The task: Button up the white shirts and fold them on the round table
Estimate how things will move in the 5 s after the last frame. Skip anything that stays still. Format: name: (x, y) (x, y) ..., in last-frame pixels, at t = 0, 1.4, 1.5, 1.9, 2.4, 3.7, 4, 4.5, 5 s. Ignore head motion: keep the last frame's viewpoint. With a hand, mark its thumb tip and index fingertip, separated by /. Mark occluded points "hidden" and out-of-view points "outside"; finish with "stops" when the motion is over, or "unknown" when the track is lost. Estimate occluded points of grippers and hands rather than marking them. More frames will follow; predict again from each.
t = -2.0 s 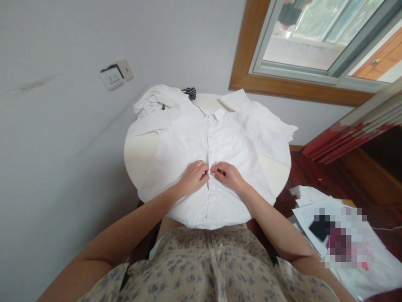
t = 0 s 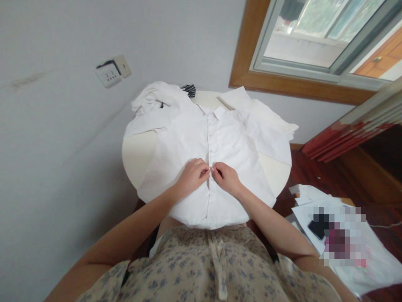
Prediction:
white button-up shirt: (209, 164) (208, 166) (208, 166) (208, 167) (207, 172) (209, 176) (208, 177) (208, 172) (211, 173)
left hand: (208, 171)/(207, 174) (207, 171)/(212, 157) (205, 172)/(209, 158) (197, 174)/(204, 165) (199, 196)/(208, 184) (185, 180)/(185, 163) (188, 165)/(190, 153) (187, 142)/(184, 132) (185, 145)/(182, 135)
right hand: (213, 170)/(214, 175) (219, 163)/(222, 150) (222, 163)/(225, 150) (226, 169)/(223, 159) (223, 232)/(210, 208) (233, 177)/(236, 162) (229, 168)/(232, 156) (226, 143)/(231, 135) (233, 145)/(239, 137)

